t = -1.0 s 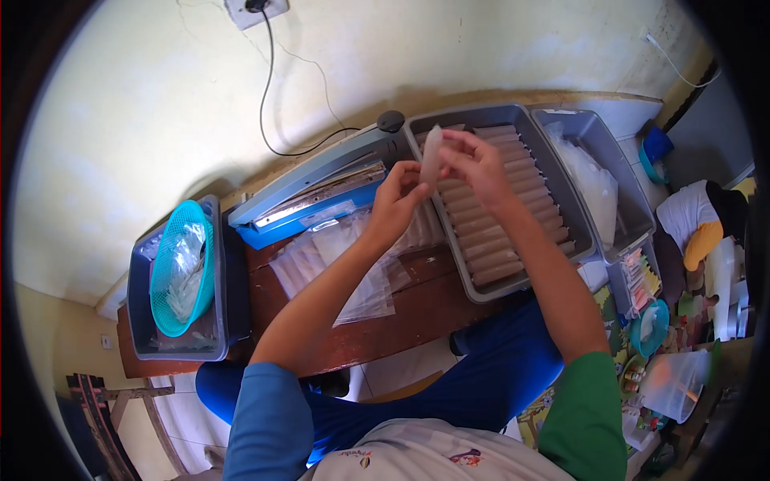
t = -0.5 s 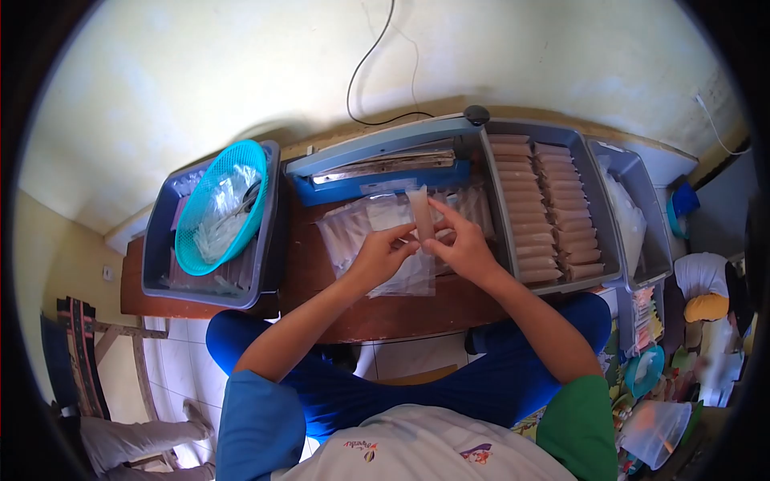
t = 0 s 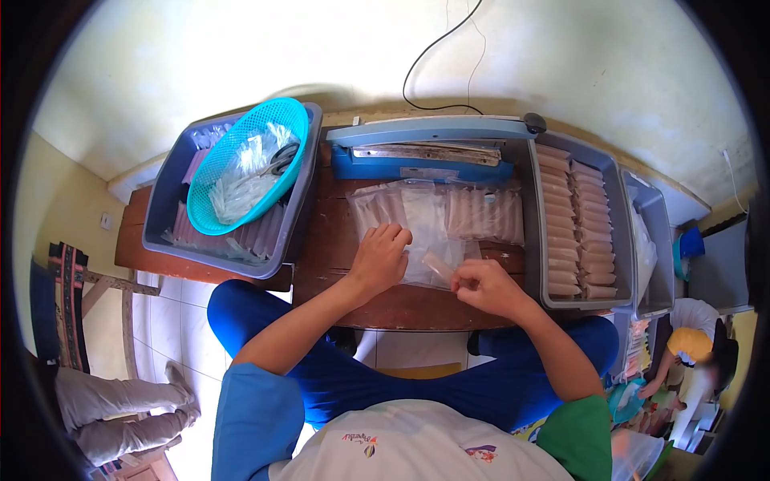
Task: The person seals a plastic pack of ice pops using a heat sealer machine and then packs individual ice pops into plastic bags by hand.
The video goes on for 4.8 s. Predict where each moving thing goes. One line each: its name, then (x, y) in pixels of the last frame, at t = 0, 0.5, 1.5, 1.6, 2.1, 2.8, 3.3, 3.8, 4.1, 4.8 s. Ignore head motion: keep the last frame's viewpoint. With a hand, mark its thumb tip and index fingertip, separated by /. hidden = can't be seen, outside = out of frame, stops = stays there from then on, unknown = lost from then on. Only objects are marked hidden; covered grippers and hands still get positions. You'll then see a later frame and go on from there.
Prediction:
pale brown ice pop: (443, 271) (420, 275) (410, 225) (409, 221) (410, 218) (409, 215) (405, 210) (405, 210) (405, 210) hidden
left hand: (410, 254)/(407, 244) (408, 247)/(406, 243) (409, 247)/(408, 243) (410, 247)/(408, 243) (411, 249)/(409, 244) (410, 250)/(410, 246) (400, 253)/(414, 237) (394, 263)/(413, 243) (387, 269)/(407, 245) (471, 249)/(470, 224)
right hand: (460, 289)/(457, 286) (425, 288)/(417, 275) (412, 244)/(414, 220) (414, 243)/(418, 218) (416, 243)/(419, 212) (415, 242)/(417, 207) (415, 265)/(420, 262) (446, 254)/(443, 241) (442, 274)/(438, 259) (526, 228)/(530, 222)

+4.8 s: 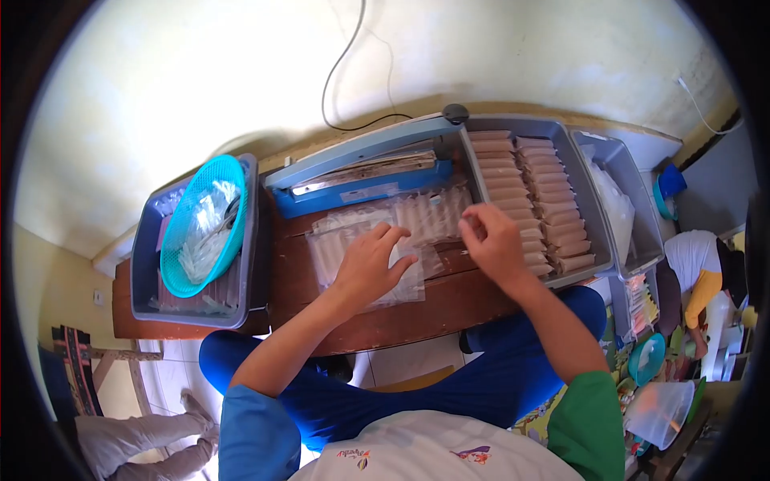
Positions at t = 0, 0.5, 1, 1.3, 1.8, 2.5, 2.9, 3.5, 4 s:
pale brown ice pop: hidden (502, 159) (501, 152) (502, 148) (508, 151) (480, 179) (382, 241) (406, 277) (388, 324)
left hand: (413, 259)/(407, 235) (487, 168)/(486, 157) (480, 163)/(478, 154) (480, 166)/(475, 159) (483, 167)/(486, 147) (480, 209)/(466, 190) (393, 261)/(385, 244) (376, 313)/(376, 287) (374, 284)/(369, 280)
right hand: (465, 224)/(468, 216) (519, 161)/(521, 158) (506, 160)/(509, 148) (513, 151)/(517, 145) (525, 148)/(523, 146) (504, 160)/(499, 154) (399, 271)/(392, 233) (432, 296)/(427, 291) (419, 333)/(409, 331)

